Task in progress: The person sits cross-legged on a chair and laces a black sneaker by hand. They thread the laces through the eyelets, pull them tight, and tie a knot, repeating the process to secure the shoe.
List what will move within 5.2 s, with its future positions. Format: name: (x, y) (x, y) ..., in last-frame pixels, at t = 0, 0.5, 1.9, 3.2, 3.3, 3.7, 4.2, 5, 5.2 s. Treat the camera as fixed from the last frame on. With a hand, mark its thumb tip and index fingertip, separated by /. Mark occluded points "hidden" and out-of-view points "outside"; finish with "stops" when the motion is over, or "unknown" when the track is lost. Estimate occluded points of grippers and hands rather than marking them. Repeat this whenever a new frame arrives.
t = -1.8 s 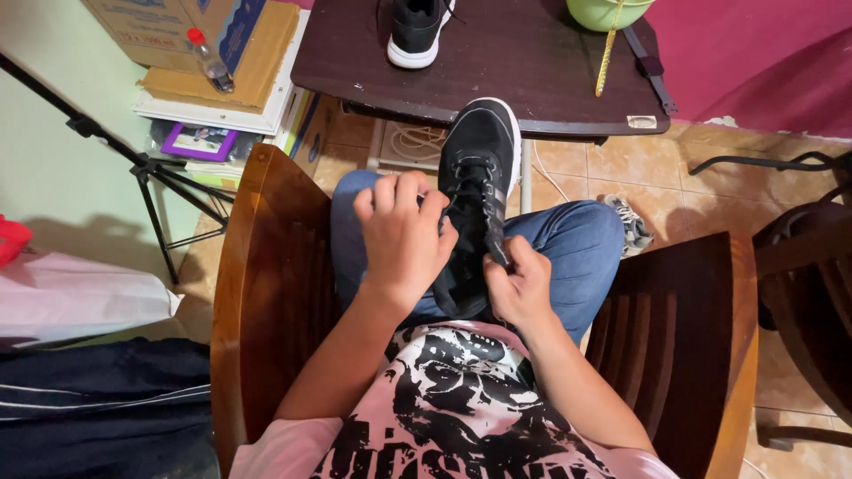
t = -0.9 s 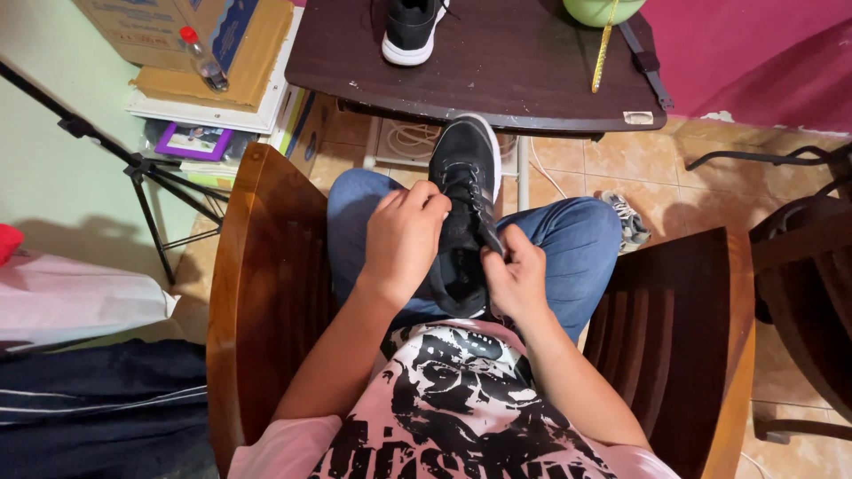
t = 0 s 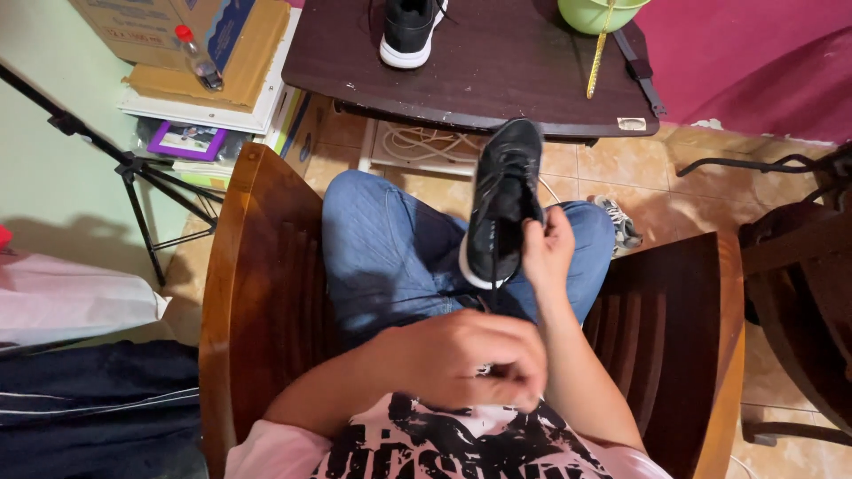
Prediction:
black sneaker with white sole: (503, 200) (543, 177) (528, 169) (502, 175) (512, 170) (514, 173) (460, 150) (453, 171) (433, 161)
black shoelace: (503, 186) (553, 156) (535, 175) (513, 202) (524, 199) (524, 197) (480, 156) (461, 166) (436, 154)
left hand: (532, 392)/(528, 401) (374, 282)/(404, 272) (494, 258)/(457, 267) (531, 312)/(506, 325) (535, 325)/(497, 327) (511, 277)/(452, 167) (485, 240)/(406, 160) (482, 230)/(411, 183) (468, 217)/(391, 175)
right hand: (531, 220)/(542, 235) (554, 219)/(561, 235) (544, 245)/(552, 262) (537, 251)/(547, 270) (533, 253)/(544, 271) (529, 257)/(544, 273) (502, 241)/(538, 236) (432, 349)/(412, 331) (461, 293)/(474, 277)

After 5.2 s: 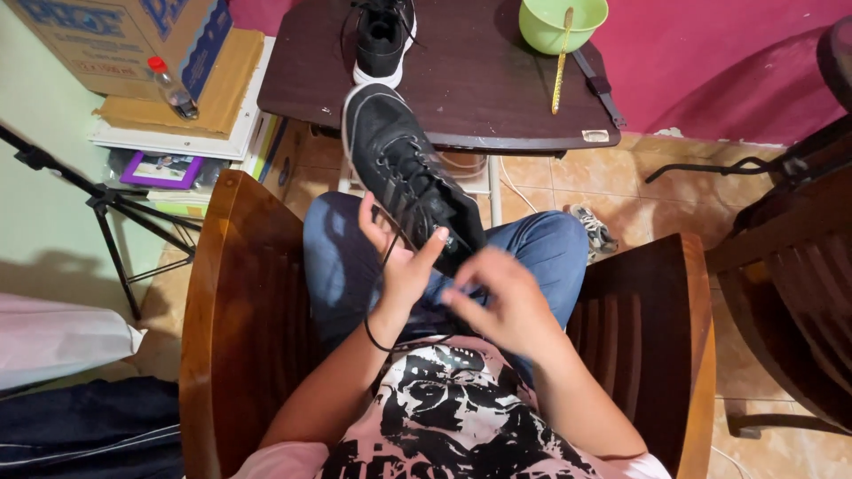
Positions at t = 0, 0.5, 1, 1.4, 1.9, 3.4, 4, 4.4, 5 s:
black sneaker with white sole: (410, 180) (334, 152) (318, 148) (445, 240) (450, 212) (453, 198) (452, 197) (434, 190) (454, 206)
black shoelace: (413, 173) (318, 139) (319, 151) (457, 220) (459, 200) (471, 192) (471, 191) (450, 180) (474, 204)
left hand: (447, 231)/(370, 194) (339, 200)/(294, 171) (315, 203)/(281, 151) (427, 241)/(429, 197) (431, 238)/(419, 183) (463, 249)/(418, 175) (471, 247)/(416, 180) (457, 236)/(398, 174) (475, 258)/(429, 187)
right hand: (442, 305)/(455, 289) (480, 278)/(470, 285) (641, 314)/(621, 329) (640, 198)/(612, 199) (495, 246)/(499, 231) (489, 233)/(496, 220) (477, 235)/(502, 215) (465, 250)/(484, 246) (481, 233)/(482, 227)

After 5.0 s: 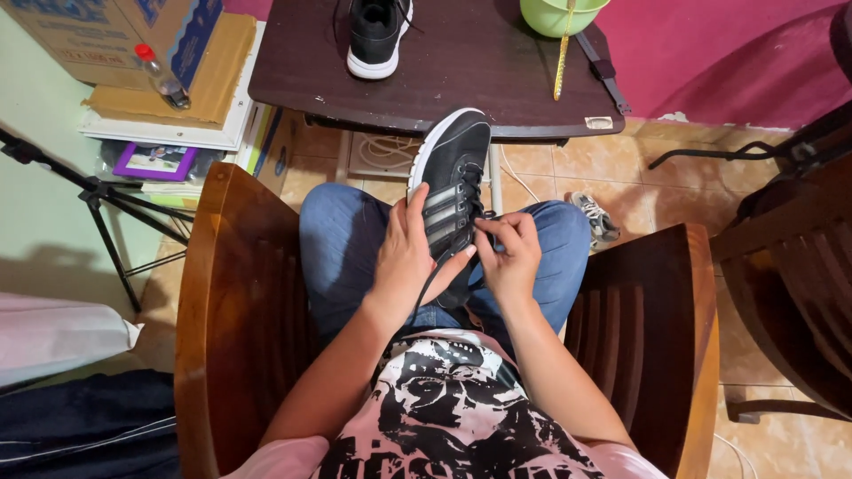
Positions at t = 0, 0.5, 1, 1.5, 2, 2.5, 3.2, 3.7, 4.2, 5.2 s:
black sneaker with white sole: (449, 200) (334, 144) (262, 124) (357, 147) (380, 151) (459, 184) (548, 169) (503, 189) (457, 211) (447, 217)
black shoelace: (470, 197) (339, 135) (276, 117) (371, 164) (392, 160) (468, 197) (562, 154) (512, 175) (458, 198) (448, 200)
left hand: (471, 253)/(423, 180) (374, 190)/(297, 156) (320, 183)/(224, 154) (406, 244)/(311, 173) (409, 241)/(331, 168) (461, 277)/(407, 182) (245, 218)/(270, 209) (249, 202)/(261, 164) (430, 241)/(427, 220) (446, 231)/(441, 225)
right hand: (478, 227)/(478, 221) (448, 285)/(448, 280) (467, 288)/(462, 280) (440, 264)/(434, 260) (452, 268)/(447, 249) (474, 257)/(493, 253) (571, 211)/(570, 220) (545, 224)/(550, 233) (507, 247)/(515, 254) (496, 255)/(504, 261)

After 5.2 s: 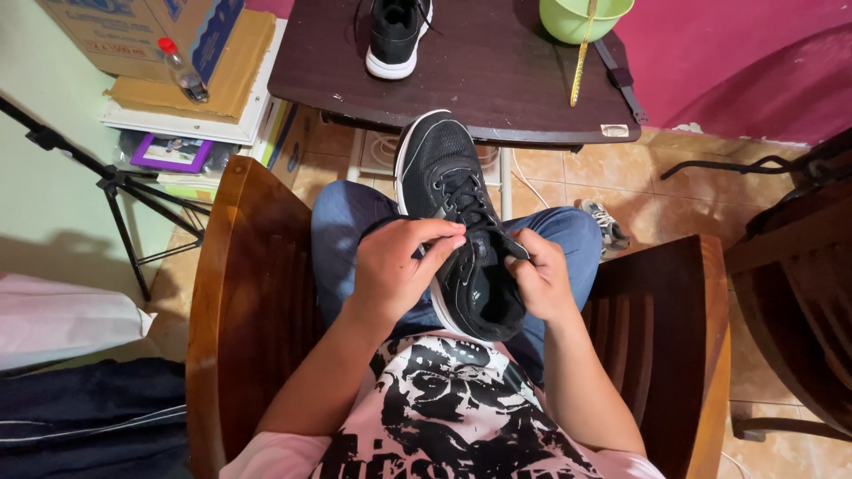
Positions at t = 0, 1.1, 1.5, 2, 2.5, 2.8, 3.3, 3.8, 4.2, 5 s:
black sneaker with white sole: (461, 220) (468, 209) (468, 212) (508, 200) (523, 184) (518, 182) (512, 182) (486, 183) (431, 163) (399, 168)
black shoelace: (465, 202) (466, 193) (466, 197) (518, 187) (535, 167) (528, 175) (521, 182) (500, 192) (452, 173) (424, 169)
left hand: (461, 233)/(457, 227) (450, 243)/(446, 225) (459, 232)/(458, 232) (477, 440)/(483, 444) (424, 274)/(423, 236) (483, 267)/(454, 265) (502, 296)/(475, 298) (481, 264)/(425, 182) (452, 242)/(385, 187) (432, 223)/(370, 182)
right hand: (508, 259)/(516, 266) (496, 258)/(503, 266) (490, 259)/(499, 267) (540, 227)/(546, 241) (551, 230)/(557, 243) (539, 241)/(539, 244) (541, 240)/(537, 243) (510, 254)/(520, 258) (475, 258)/(498, 248) (561, 210)/(549, 193)

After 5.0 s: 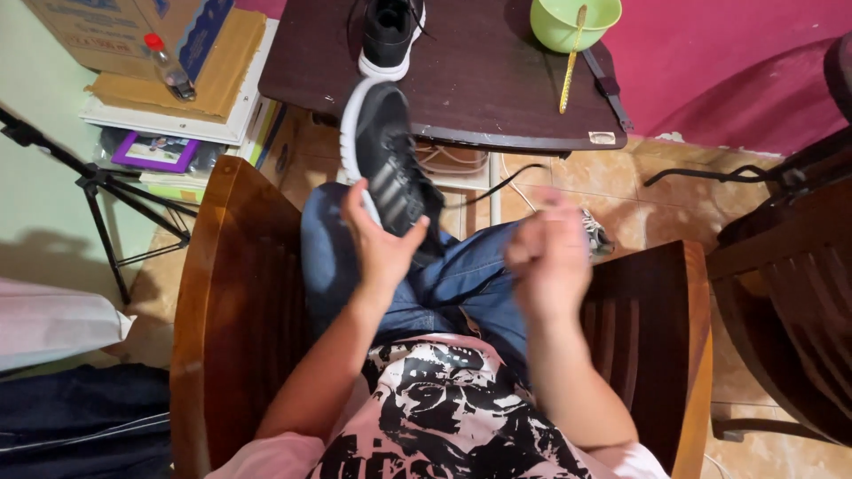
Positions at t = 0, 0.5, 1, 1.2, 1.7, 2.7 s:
black sneaker with white sole: (391, 170) (437, 211) (399, 180) (401, 182) (444, 201) (427, 181)
black shoelace: (418, 170) (441, 193) (403, 171) (407, 175) (446, 203) (412, 161)
left hand: (424, 225)/(363, 184) (449, 234)/(404, 209) (426, 228)/(365, 193) (430, 239)/(367, 196) (452, 264)/(408, 202) (390, 211)/(389, 178)
right hand: (553, 212)/(541, 195) (347, 350)/(341, 339) (448, 269)/(469, 252) (460, 265)/(464, 262) (498, 238)/(495, 239) (496, 229)/(491, 226)

